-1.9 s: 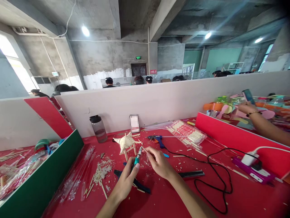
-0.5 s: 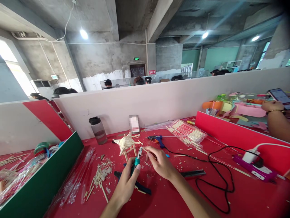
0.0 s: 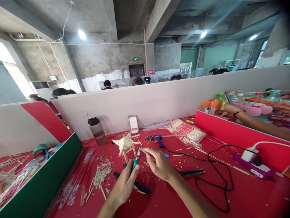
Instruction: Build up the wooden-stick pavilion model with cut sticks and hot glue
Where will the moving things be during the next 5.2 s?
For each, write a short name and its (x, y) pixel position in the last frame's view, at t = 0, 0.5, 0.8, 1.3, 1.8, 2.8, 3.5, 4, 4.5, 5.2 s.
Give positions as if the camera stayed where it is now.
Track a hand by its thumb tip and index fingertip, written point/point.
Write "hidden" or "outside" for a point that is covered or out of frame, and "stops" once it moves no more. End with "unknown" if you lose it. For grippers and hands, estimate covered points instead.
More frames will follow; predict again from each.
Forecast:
green-handled cutting pliers: (136, 162) (135, 162) (135, 163) (134, 165) (130, 161) (107, 180) (107, 180) (107, 180) (107, 180) (124, 160)
short wooden stick: (144, 151) (143, 151) (142, 152) (140, 155) (142, 154) (127, 151) (126, 152) (127, 151) (127, 151) (136, 154)
left hand: (138, 166)/(135, 160) (137, 165)/(134, 160) (136, 166)/(137, 167) (136, 164)/(136, 175) (131, 160)/(133, 170) (111, 174)/(111, 171) (114, 175)/(113, 172) (114, 175)/(113, 172) (114, 174)/(113, 174) (124, 161)/(128, 160)
right hand: (147, 155)/(140, 151) (146, 154)/(139, 151) (144, 153)/(140, 155) (143, 156)/(142, 162) (144, 155)/(144, 162) (128, 153)/(126, 155) (128, 153)/(126, 153) (128, 152)/(126, 154) (128, 153)/(126, 155) (138, 156)/(137, 158)

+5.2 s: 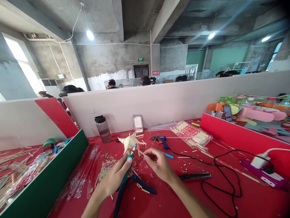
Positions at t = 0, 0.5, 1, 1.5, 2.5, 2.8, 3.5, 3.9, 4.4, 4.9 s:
green-handled cutting pliers: (130, 157) (136, 159) (136, 158) (137, 159) (111, 151) (106, 150) (115, 153) (117, 153) (123, 154) (118, 152)
short wooden stick: (142, 153) (144, 150) (144, 150) (145, 150) (139, 153) (132, 150) stops
left hand: (131, 159)/(133, 159) (137, 160)/(135, 156) (136, 161)/(137, 158) (138, 162)/(138, 166) (111, 148)/(115, 155) (107, 146)/(109, 149) (117, 149)/(116, 158) (119, 150)/(119, 159) (123, 151)/(125, 157) (118, 149)/(118, 158)
right hand: (144, 155)/(143, 157) (147, 152)/(146, 154) (147, 152)/(145, 155) (148, 152)/(146, 155) (141, 155)/(140, 156) (135, 153)/(133, 154) stops

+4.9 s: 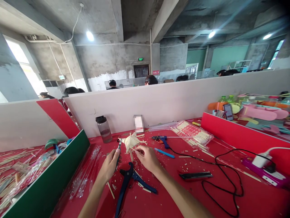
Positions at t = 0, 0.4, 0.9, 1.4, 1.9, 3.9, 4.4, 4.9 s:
green-handled cutting pliers: (119, 151) (116, 155) (117, 157) (117, 158) (114, 157) (120, 165) stops
light blue pen: (164, 153) (164, 153) (164, 153) (164, 153) (164, 153) hidden (121, 164) (111, 143)
dark blue pipe cutter: (130, 174) (130, 174) (130, 174) (130, 174) (130, 174) (141, 183) (128, 183) (127, 182)
left hand: (119, 149)/(119, 158) (116, 148)/(117, 160) (119, 150)/(118, 162) (119, 151)/(117, 163) (118, 154)/(116, 160) (151, 169)/(154, 166) (114, 173)/(118, 164) (109, 148)/(110, 149)

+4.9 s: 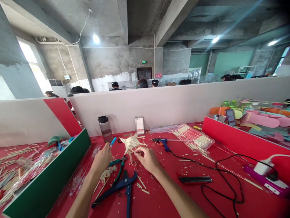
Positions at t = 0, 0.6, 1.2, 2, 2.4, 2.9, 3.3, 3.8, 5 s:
light blue pen: (112, 142) (116, 145) (116, 149) (109, 147) (101, 147) (115, 160) (121, 160) (123, 160) (123, 158)
left hand: (110, 147)/(111, 148) (113, 151)/(114, 153) (112, 152)/(113, 153) (118, 145)/(115, 148) (109, 144)/(110, 143) (121, 158)/(121, 157) (125, 160)/(128, 155) (127, 159)/(129, 153) (127, 158)/(128, 152)

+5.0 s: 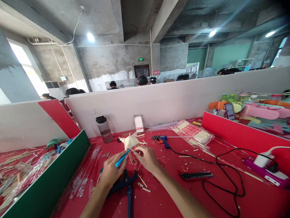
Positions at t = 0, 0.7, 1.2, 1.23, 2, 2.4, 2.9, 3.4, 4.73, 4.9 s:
light blue pen: (122, 159) (122, 158) (122, 158) (122, 158) (107, 153) (115, 154) (117, 153) hidden hidden hidden
left hand: (126, 158)/(127, 152) (126, 158)/(127, 152) (126, 158)/(128, 152) (126, 158)/(127, 153) (110, 151)/(111, 148) (112, 155)/(113, 158) (112, 156)/(113, 156) (121, 151)/(120, 153) unknown
right hand: (134, 152)/(134, 154) (134, 152)/(134, 154) (134, 152)/(133, 154) (134, 152)/(133, 154) (135, 152)/(134, 154) (135, 152)/(134, 154) (135, 152)/(134, 154) (135, 152)/(134, 153) (136, 153)/(135, 154) (138, 157)/(136, 157)

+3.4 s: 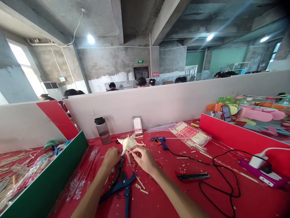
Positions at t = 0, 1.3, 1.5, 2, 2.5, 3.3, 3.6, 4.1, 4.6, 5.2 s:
short wooden stick: (130, 151) (131, 151) (132, 155) (133, 155) (133, 156) (129, 160) stops
light blue pen: hidden hidden hidden (117, 153) (117, 149) (116, 161) (119, 161) (121, 166) stops
right hand: (134, 153)/(132, 155) (135, 154)/(133, 155) (136, 158)/(134, 158) (137, 159)/(134, 160) (137, 159)/(135, 161) (129, 165)/(128, 162) stops

